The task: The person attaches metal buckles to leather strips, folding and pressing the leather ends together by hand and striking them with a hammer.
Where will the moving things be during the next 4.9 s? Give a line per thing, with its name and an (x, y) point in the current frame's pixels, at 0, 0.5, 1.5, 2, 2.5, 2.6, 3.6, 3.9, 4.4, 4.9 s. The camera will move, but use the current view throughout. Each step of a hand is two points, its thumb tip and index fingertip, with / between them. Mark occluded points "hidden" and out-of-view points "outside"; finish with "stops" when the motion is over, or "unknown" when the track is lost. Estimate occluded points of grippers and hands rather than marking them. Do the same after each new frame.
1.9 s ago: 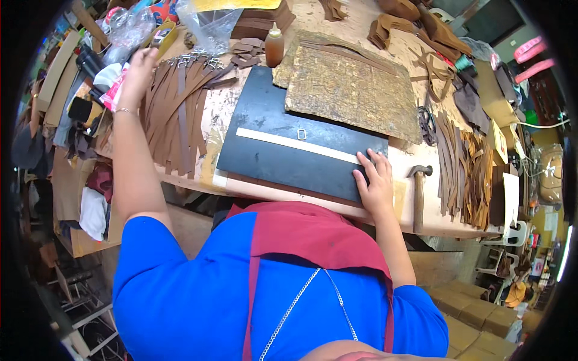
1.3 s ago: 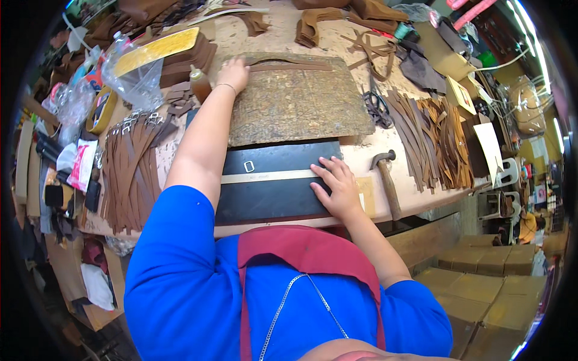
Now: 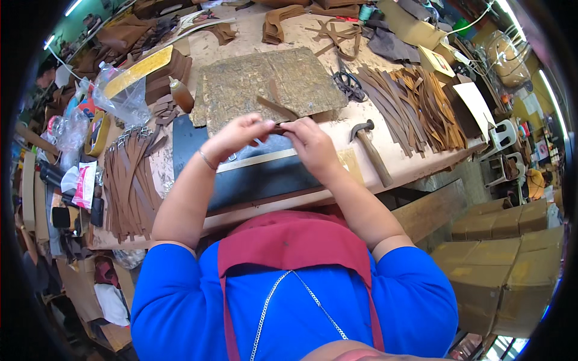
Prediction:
brown leather strip: (282, 112) (286, 144) (235, 177) (236, 174) stops
brown leather strip: (274, 93) (225, 84) stops
left hand: (271, 124)/(266, 132) (277, 153)/(275, 113) (284, 165)/(284, 155) (285, 162)/(282, 156) (284, 162)/(283, 156) (284, 162)/(284, 156) (286, 167)/(291, 162) (285, 164)/(293, 156) (284, 165)/(290, 159) (283, 164)/(287, 159)
right hand: (290, 138)/(287, 125) (311, 143)/(331, 105) (310, 167)/(311, 162) (311, 165)/(310, 158) (309, 165)/(309, 158) (308, 164)/(310, 158) (306, 153)/(304, 151) (301, 156)/(301, 153) (301, 166)/(299, 161) (300, 167)/(298, 161)

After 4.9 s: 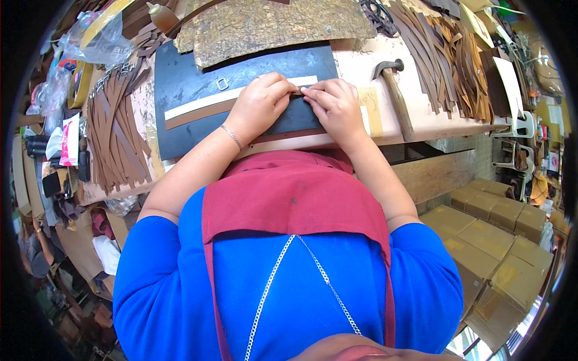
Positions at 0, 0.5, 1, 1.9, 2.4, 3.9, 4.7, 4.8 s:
brown leather strip: (230, 106) (231, 105) (219, 109) (210, 77) (260, 68) (271, 86) (263, 92) (263, 93)
rectangular metal buckle: (222, 84) (222, 84) (222, 84) (236, 68) (269, 61) (276, 92) (281, 85) (281, 86)
left hand: (287, 95)/(292, 90) (287, 93)/(291, 89) (286, 83)/(283, 68) (210, 83)/(212, 84) (259, 73)/(260, 78) (277, 93)/(272, 95) (259, 82)/(263, 94) (258, 82)/(262, 94)
right hand: (308, 100)/(306, 93) (311, 97)/(308, 88) (298, 87)/(291, 66) (243, 76)/(236, 65) (276, 72)/(262, 48) (290, 86)/(278, 76) (284, 84)/(288, 73) (284, 85)/(289, 73)

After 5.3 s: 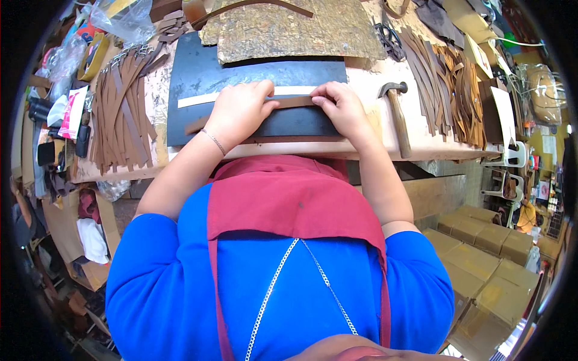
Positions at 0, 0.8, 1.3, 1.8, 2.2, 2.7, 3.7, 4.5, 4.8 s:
brown leather strip: (280, 103) (236, 108) (233, 106) (233, 105) (235, 103) (236, 103) (233, 105) (209, 123) (289, 94)
left hand: (273, 103)/(269, 94) (297, 100)/(296, 90) (295, 100)/(289, 95) (295, 99)/(289, 94) (298, 100)/(290, 95) (300, 99)/(291, 94) (296, 99)/(290, 92) (306, 98)/(305, 97) (307, 96)/(307, 96)

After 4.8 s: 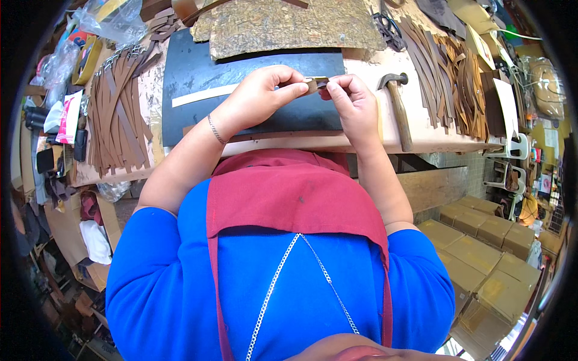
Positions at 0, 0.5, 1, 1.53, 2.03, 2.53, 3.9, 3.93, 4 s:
brown leather strip: (284, 88) (290, 89) (287, 89) (288, 89) (287, 93) (238, 90) (277, 91) stops
rectangular metal buckle: (313, 83) (316, 88) (338, 92) (339, 90) (334, 92) hidden (315, 88) stops
left hand: (304, 89)/(304, 90) (307, 94)/(307, 97) (314, 95)/(312, 95) (316, 99)/(313, 94) (316, 100)/(313, 95) (316, 108)/(313, 103) (271, 93)/(270, 84) stops
right hand: (328, 85)/(327, 89) (332, 92)/(322, 83) (340, 93)/(338, 80) (337, 92)/(340, 84) (332, 96)/(337, 86) (331, 103)/(325, 91) (312, 94)/(320, 91) stops

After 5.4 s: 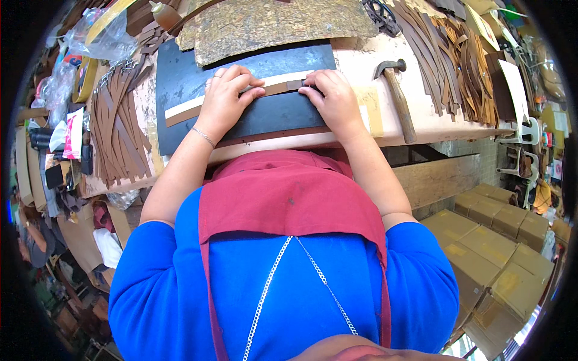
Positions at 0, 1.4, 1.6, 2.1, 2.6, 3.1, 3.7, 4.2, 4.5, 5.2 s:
brown leather strip: (266, 89) (207, 109) (207, 108) (207, 108) (206, 108) (224, 105) (202, 133) (126, 117) hidden hidden
brown leather strip: (212, 4) (212, 4) (212, 4) (212, 4) (212, 4) (212, 4) outside (189, 31) (34, 141) (159, 112)
rectangular metal buckle: (304, 84) (306, 85) (306, 85) (306, 85) (306, 85) (310, 88) (288, 107) (106, 71) hidden hidden
hammer with wooden handle: (396, 94) (377, 71) (330, 83) (305, 86) (318, 87) (392, 60) (395, 79) stops
left hand: (260, 93)/(257, 83) (267, 92)/(263, 86) (267, 92)/(263, 85) (267, 92)/(263, 86) (267, 91)/(263, 84) (282, 100)/(281, 87) (263, 118)/(274, 106) (109, 80)/(108, 70) (163, 65)/(150, 43) (167, 84)/(162, 68)
right hand: (302, 90)/(309, 85) (377, 96)/(388, 66) (331, 115)/(330, 87) (317, 101)/(313, 70) (323, 113)/(321, 77) (393, 81)/(393, 55) (284, 14)/(282, 4) (323, 31)/(321, 27) (288, 44)/(280, 30) (299, 88)/(301, 90)

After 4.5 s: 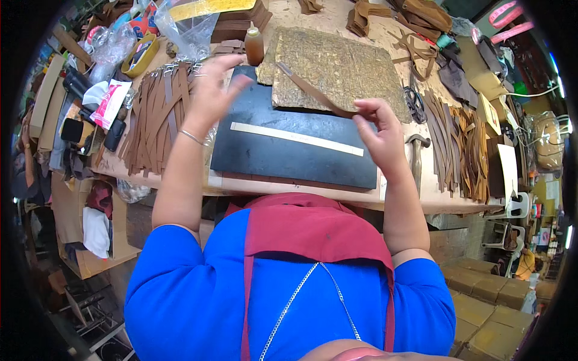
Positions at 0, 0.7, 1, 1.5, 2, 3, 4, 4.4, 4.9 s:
brown leather strip: (321, 97) (301, 134) (313, 155) (303, 155) (302, 154) (307, 149) (294, 150) (299, 151) (305, 151)
left hand: (243, 88)/(239, 62) (251, 108)/(247, 91) (270, 133)/(270, 111) (335, 159)/(336, 152) (334, 156)/(335, 151) (334, 157)/(336, 152) (335, 157)/(341, 154) (330, 157)/(339, 156) (333, 159)/(344, 154)
right hand: (357, 117)/(355, 104) (349, 152)/(349, 154) (353, 152)/(360, 144) (356, 165)/(364, 162) (357, 162)/(361, 158) (358, 164)/(360, 160) (361, 161)/(363, 157) (358, 160)/(359, 154) (353, 156)/(352, 152)

